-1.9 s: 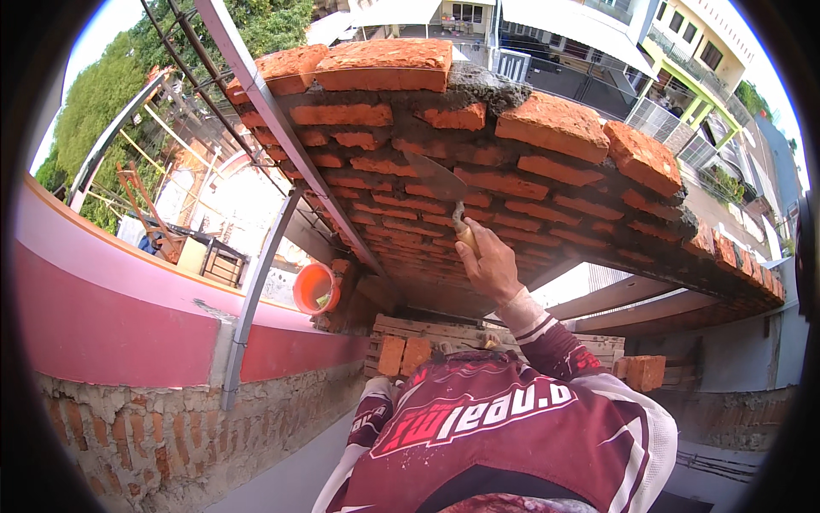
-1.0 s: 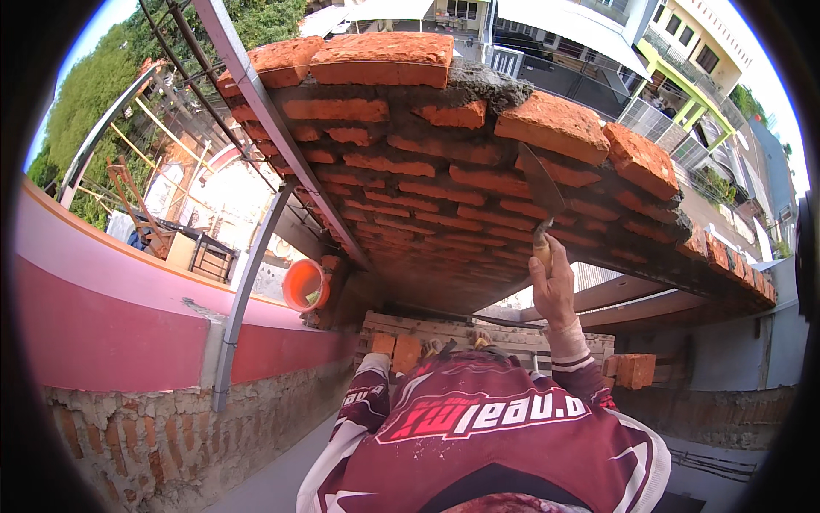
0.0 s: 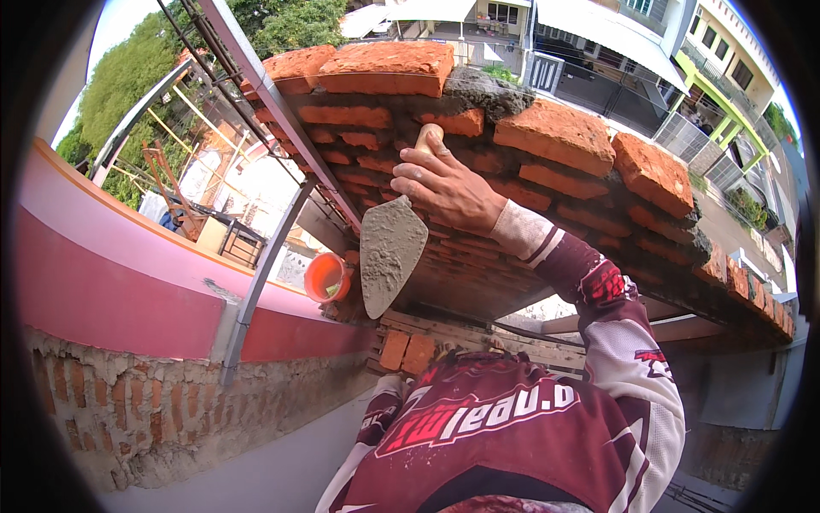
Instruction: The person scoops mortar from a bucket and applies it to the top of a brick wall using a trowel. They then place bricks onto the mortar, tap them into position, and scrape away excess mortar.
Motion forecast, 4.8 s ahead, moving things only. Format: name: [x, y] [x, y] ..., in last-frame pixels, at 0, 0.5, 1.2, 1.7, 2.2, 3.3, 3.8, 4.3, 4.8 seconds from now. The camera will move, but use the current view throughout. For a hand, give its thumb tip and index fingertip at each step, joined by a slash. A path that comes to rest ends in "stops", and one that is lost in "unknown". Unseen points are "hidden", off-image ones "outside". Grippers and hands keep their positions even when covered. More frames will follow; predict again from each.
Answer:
steel trowel with wooden handle: [397, 233] [392, 297] [347, 136] [365, 164] [469, 305] [373, 176] [383, 190] [384, 192] [390, 164]
left hand: [411, 384]/[405, 381] [421, 387]/[414, 383] [416, 394]/[410, 396] [408, 424]/[404, 424] [378, 458]/[376, 458] [424, 419]/[423, 417] [407, 392]/[410, 391] [407, 392]/[408, 397] [412, 400]/[414, 403]
right hand: [414, 204]/[392, 186] [423, 287]/[410, 277] [354, 188]/[365, 173] [375, 212]/[381, 194] [477, 323]/[480, 311] [390, 202]/[397, 198] [404, 230]/[407, 211] [399, 220]/[410, 204] [395, 217]/[406, 201]

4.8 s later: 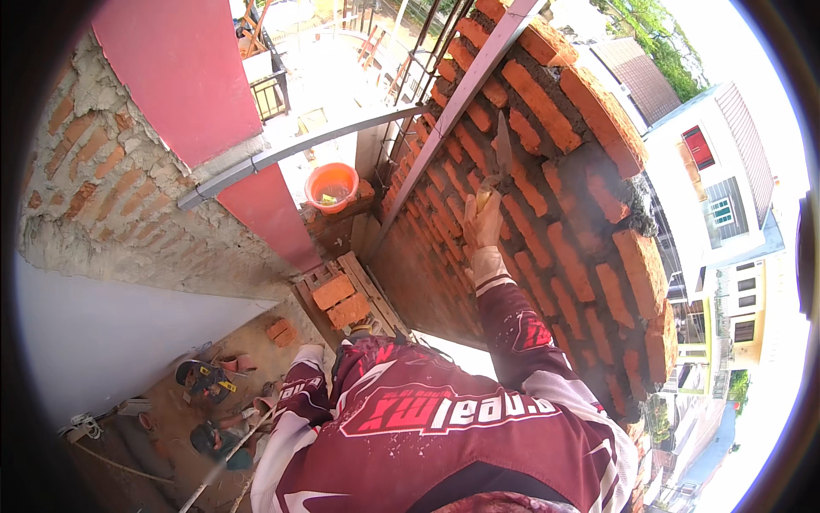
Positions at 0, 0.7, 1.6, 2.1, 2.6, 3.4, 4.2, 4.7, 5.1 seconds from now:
steel trowel with wooden handle: [501, 160] [468, 173] [468, 131] [464, 132] [480, 117] [460, 164] [420, 159] [495, 173] [485, 219]
left hand: [321, 348]/[319, 352] [327, 343]/[328, 349] [321, 355]/[320, 350] [324, 343]/[322, 349] [327, 349]/[325, 352] [324, 347]/[321, 354] [324, 348]/[321, 348] [320, 331]/[314, 329] [330, 316]/[328, 324]
right hand: [467, 201]/[482, 197] [454, 207]/[468, 201] [459, 160]/[471, 157] [462, 157]/[469, 155] [467, 159]/[475, 156] [456, 194]/[470, 185] [414, 200]/[423, 189] [485, 217]/[495, 205] [482, 243]/[494, 231]

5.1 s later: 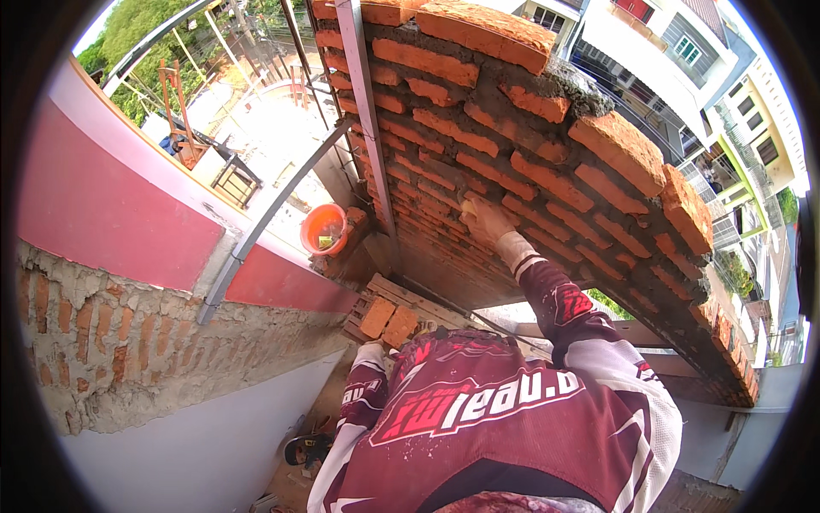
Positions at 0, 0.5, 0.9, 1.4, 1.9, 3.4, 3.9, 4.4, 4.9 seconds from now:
steel trowel with wooden handle: [455, 186] [482, 200] [506, 295] [516, 354] [509, 381] [570, 359] [552, 362] [597, 275] outside
left hand: [381, 341]/[384, 348] [384, 356]/[377, 358] [379, 352]/[378, 345] [376, 330]/[370, 326] [421, 291]/[415, 292] [478, 355]/[465, 350] [484, 360]/[473, 354] [483, 341]/[476, 339] [413, 363]/[412, 358]
right hand: [464, 209]/[471, 192] [485, 229]/[491, 215] [504, 306]/[512, 303] [506, 368]/[511, 373] [491, 395]/[497, 401] [562, 378]/[562, 376] [547, 377]/[548, 377] [585, 314]/[584, 298] outside

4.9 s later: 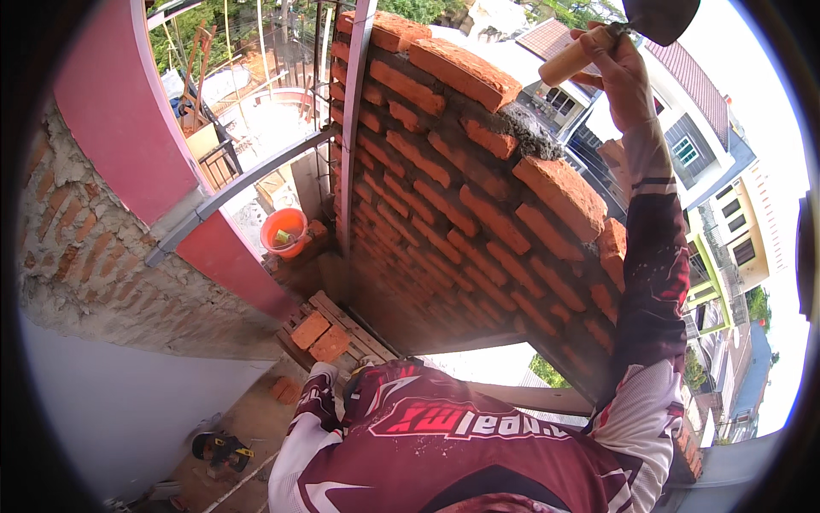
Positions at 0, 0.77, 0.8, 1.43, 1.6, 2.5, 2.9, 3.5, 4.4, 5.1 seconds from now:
steel trowel with wooden handle: [634, 23] [525, 2] [528, 1] [477, 172] [451, 308] [416, 473] [443, 477] [478, 463] [474, 447] [405, 370]
pink bucket of mortar: [470, 449] [470, 449] [470, 449] [470, 449] [470, 449] [470, 449] [470, 449] [470, 449] [472, 444] [394, 374]
left hand: [333, 380]/[333, 376] [322, 384]/[321, 379] [321, 384]/[320, 378] [318, 357]/[318, 352] [318, 343]/[320, 336] [408, 340]/[407, 339] [428, 379]/[427, 373] [398, 371]/[393, 367] [386, 389]/[379, 383] [347, 369]/[336, 362]
right hand: [587, 37]/[584, 28] [499, 9]/[511, 12] [501, 11]/[512, 13] [469, 264]/[470, 246] [463, 354]/[465, 347] [401, 474]/[400, 480] [436, 481]/[432, 484] [468, 454]/[462, 456] [463, 437]/[459, 439] [398, 363]/[392, 365]

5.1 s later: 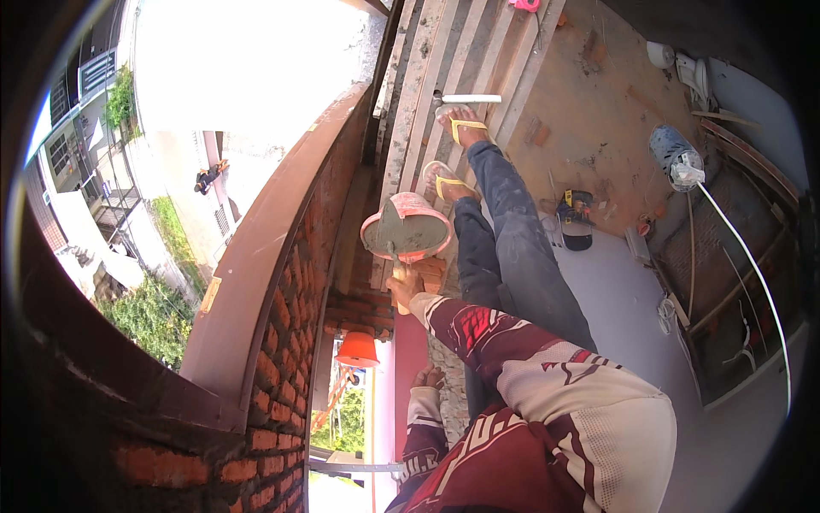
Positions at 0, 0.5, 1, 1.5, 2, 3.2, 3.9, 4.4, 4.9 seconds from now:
steel trowel with wooden handle: [393, 239] [420, 194] [434, 96] [442, 79] outside [559, 51] [381, 169] outside outside
small hammer with white handle: [466, 99] [466, 99] [456, 100] [459, 91] outside outside hidden hidden hidden
left hand: [433, 368]/[431, 364] [448, 363]/[442, 360] [475, 355]/[442, 341] [470, 346]/[443, 334] [452, 346]/[442, 354] [435, 291]/[420, 289] [402, 291]/[400, 287] [508, 240]/[503, 235] [570, 224]/[585, 225]
right hand: [390, 276]/[397, 268] [425, 224]/[434, 214] [464, 106]/[465, 100] [479, 101]/[478, 92] outside [583, 114]/[591, 86] [484, 171]/[470, 122] outside outside

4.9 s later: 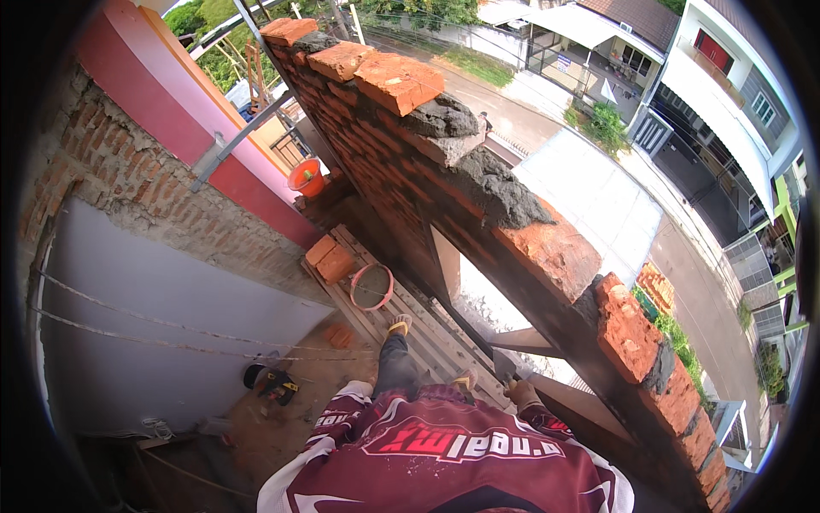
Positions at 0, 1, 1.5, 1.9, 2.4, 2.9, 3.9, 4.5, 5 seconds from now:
steel trowel with wooden handle: [506, 371] [509, 401] [508, 438] [525, 430] [482, 361] [442, 340] [444, 348] [443, 334] [439, 354]
pink bucket of mortar: [372, 287] [372, 287] [373, 286] [399, 309] [427, 336] stops
left hand: [372, 380]/[361, 388] [385, 311]/[374, 321] [380, 280]/[378, 289] [404, 312]/[402, 320] [424, 337]/[419, 349] [400, 323]/[402, 331] [417, 402]/[407, 399] stops
right hand: [502, 394]/[513, 390] [505, 426]/[520, 425] [505, 459]/[515, 461] [523, 450]/[534, 452] [487, 378]/[495, 375] [442, 351]/[448, 351] [443, 358]/[448, 358] [455, 347]/[456, 341] [440, 358]/[445, 359]

